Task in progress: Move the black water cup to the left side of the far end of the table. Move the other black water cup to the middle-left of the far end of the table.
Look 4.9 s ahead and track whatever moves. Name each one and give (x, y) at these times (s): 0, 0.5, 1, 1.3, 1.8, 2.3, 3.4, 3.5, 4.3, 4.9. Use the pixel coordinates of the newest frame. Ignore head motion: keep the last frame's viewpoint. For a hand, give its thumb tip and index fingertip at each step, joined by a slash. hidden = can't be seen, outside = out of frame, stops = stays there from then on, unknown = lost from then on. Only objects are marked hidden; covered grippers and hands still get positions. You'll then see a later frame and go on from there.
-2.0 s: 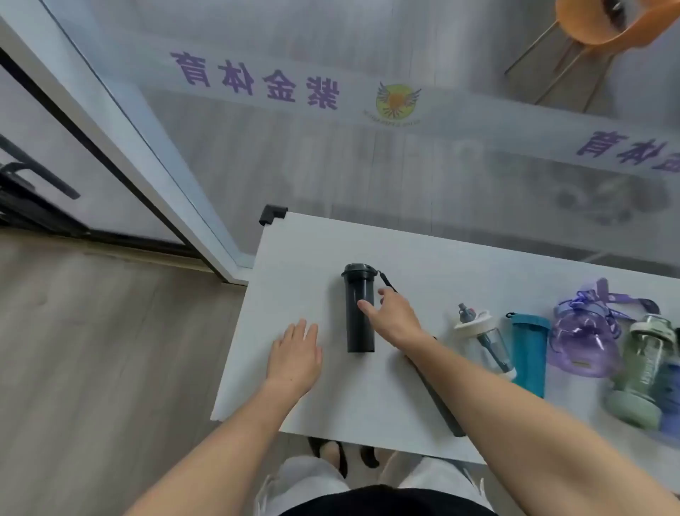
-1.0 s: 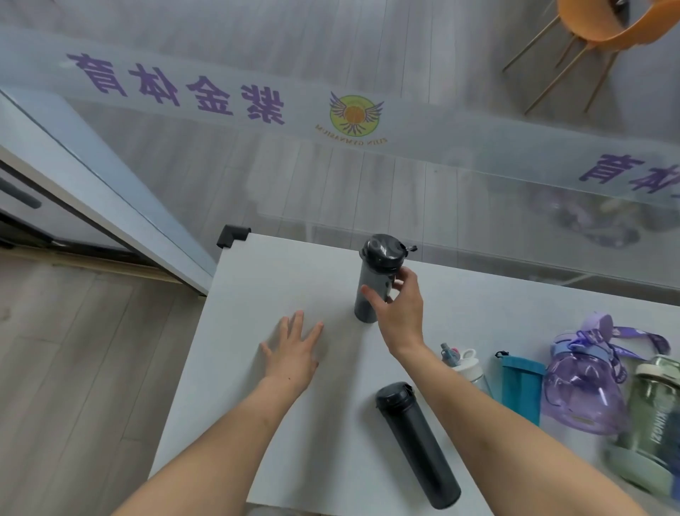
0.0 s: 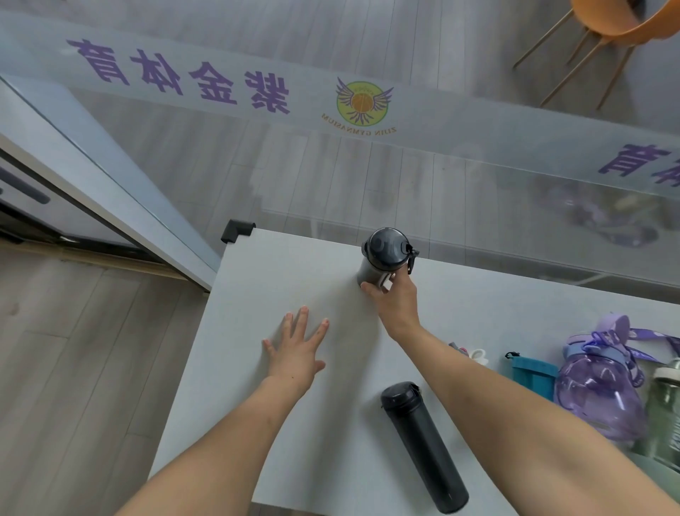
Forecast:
black water cup: (424, 447) (424, 447) (424, 447) (416, 438) (409, 386) (422, 347) (444, 272) stops
clear water cup with white lid: (472, 357) (472, 357) (472, 357) (472, 357) (472, 357) (472, 357) (472, 357) (472, 357) (472, 357) (472, 395)
left hand: (319, 359)/(324, 318) (319, 359)/(324, 318) (327, 368)/(331, 333) (334, 394)/(336, 353) (335, 396)/(338, 351) (342, 389)/(342, 348) (378, 376)/(376, 334) (378, 376)/(376, 334) (376, 376)/(376, 334) (396, 394)/(396, 359)
right hand: (364, 286)/(382, 262) (363, 286)/(382, 265) (402, 370)/(415, 351) (397, 432)/(423, 394) (398, 399)/(425, 356) (410, 373)/(445, 333) (435, 292)/(462, 261) (435, 291)/(461, 260) (434, 291)/(459, 261) (464, 380)/(483, 351)

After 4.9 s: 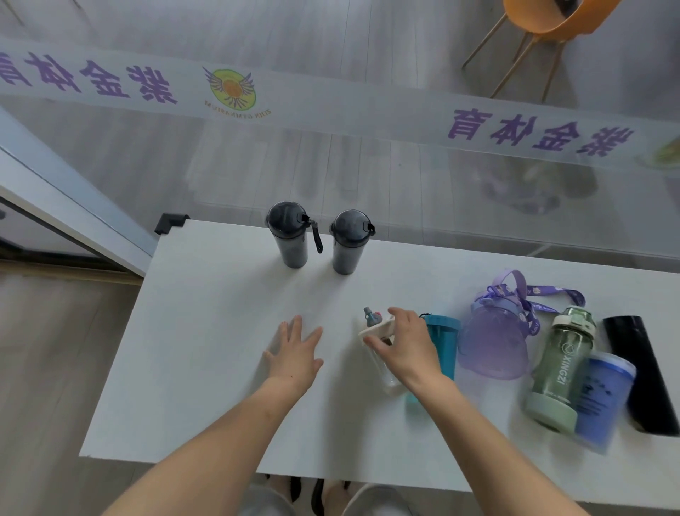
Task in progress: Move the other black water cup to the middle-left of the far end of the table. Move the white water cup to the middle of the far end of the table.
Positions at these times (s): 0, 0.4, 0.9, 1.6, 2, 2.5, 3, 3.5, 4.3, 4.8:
clear water cup with white lid: (381, 351) (381, 331) (394, 317) (414, 295) (415, 285) (409, 261) stops
left hand: (317, 358)/(318, 327) (316, 360)/(319, 330) (330, 348)/(333, 319) (362, 351)/(358, 323) (371, 354)/(367, 325) (369, 357)/(365, 327) (365, 357)/(363, 327) (365, 355)/(364, 326) (370, 357)/(365, 330) (376, 367)/(375, 341)
right hand: (367, 335)/(389, 311) (368, 338)/(394, 307) (381, 333)/(419, 295) (408, 317)/(429, 276) (404, 306)/(426, 264) (399, 281)/(418, 244) (399, 278)/(417, 242) (398, 275)/(415, 241) (432, 302)/(441, 281) (438, 336)/(455, 320)

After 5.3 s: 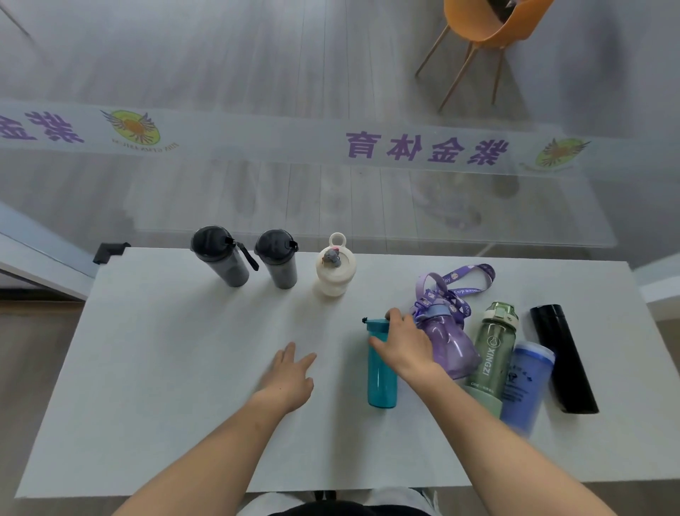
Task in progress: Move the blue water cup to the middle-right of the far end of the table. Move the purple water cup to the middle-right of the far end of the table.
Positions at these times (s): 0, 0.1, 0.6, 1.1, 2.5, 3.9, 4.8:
teal blue water cup: (382, 364) (380, 353) (388, 294) (391, 268) stops
purple water jug with lanyard: (445, 339) (445, 339) (445, 339) (445, 339) (456, 342) (537, 313) (488, 309)
left hand: (306, 375)/(313, 349) (304, 372)/(310, 346) (312, 368)/(317, 341) (315, 368)/(320, 339) (336, 367)/(343, 344) (374, 371)/(371, 344) (390, 342)/(380, 326)
right hand: (371, 335)/(390, 323) (373, 329)/(391, 313) (383, 304)/(409, 272) (387, 279)/(408, 246) (436, 314)/(453, 302) (462, 292)/(481, 273) (434, 289)/(450, 298)

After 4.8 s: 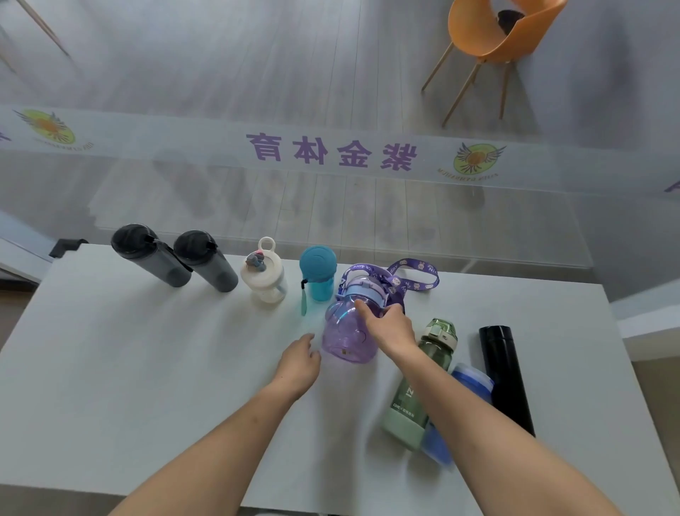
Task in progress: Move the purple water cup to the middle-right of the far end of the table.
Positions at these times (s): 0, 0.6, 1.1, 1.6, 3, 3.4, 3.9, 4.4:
purple water jug with lanyard: (356, 320) (379, 320) (389, 322) (392, 322) (386, 289) stops
left hand: (312, 353)/(310, 336) (364, 336)/(354, 319) (381, 353)/(370, 321) (376, 349)/(368, 321) (335, 390)/(340, 356) (334, 390)/(340, 356) (333, 388)/(337, 357) (338, 392)/(339, 365)
right hand: (357, 300)/(384, 312) (374, 318)/(424, 291) (381, 350)/(423, 299) (383, 320)/(429, 293) (382, 312)/(392, 266) (383, 309)/(392, 262) (384, 307)/(392, 261) (430, 340)/(442, 318)

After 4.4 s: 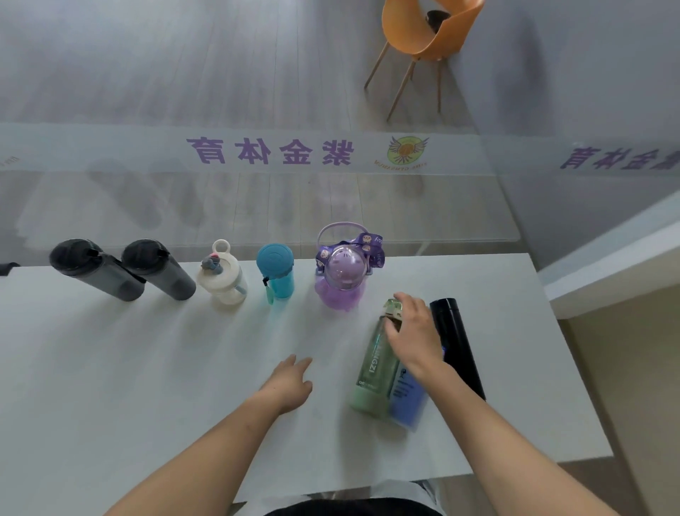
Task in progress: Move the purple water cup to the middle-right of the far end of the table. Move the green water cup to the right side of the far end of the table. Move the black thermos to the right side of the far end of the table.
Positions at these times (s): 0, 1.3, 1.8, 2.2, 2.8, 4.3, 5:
green water bottle: (380, 357) (405, 327) (427, 288) (417, 283) (424, 259) (419, 264) (419, 264)
glossy black thermos: (458, 349) (458, 349) (458, 349) (458, 349) (458, 349) (478, 311) (484, 296)
left hand: (307, 380)/(306, 355) (349, 367)/(340, 348) (359, 362)/(353, 340) (367, 356)/(361, 331) (372, 354)/(367, 328) (390, 355)/(385, 334) (385, 356)/(384, 334)
right hand: (385, 318)/(394, 297) (394, 306)/(405, 276) (420, 304)/(436, 264) (406, 313)/(420, 269) (411, 285)/(425, 259) (466, 312)/(475, 308) (461, 317)/(481, 292)

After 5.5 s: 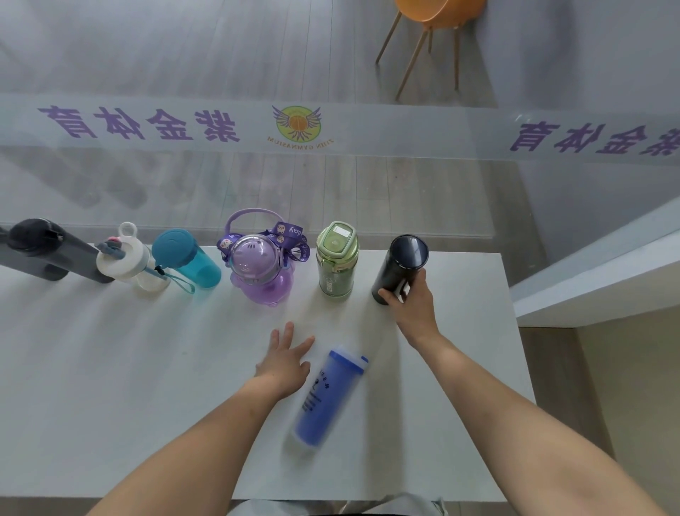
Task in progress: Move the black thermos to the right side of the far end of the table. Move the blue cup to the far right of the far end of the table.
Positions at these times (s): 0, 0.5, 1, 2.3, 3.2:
periwinkle blue cup with clear lid: (330, 398) (330, 398) (330, 398) (461, 334) (467, 274)
left hand: (304, 362)/(311, 335) (304, 363)/(310, 335) (296, 371)/(301, 344) (384, 375)/(383, 349) (388, 374)/(392, 343)
right hand: (381, 293)/(401, 272) (386, 293)/(405, 267) (360, 357)/(380, 356) (441, 355)/(469, 336) (451, 297)/(477, 276)

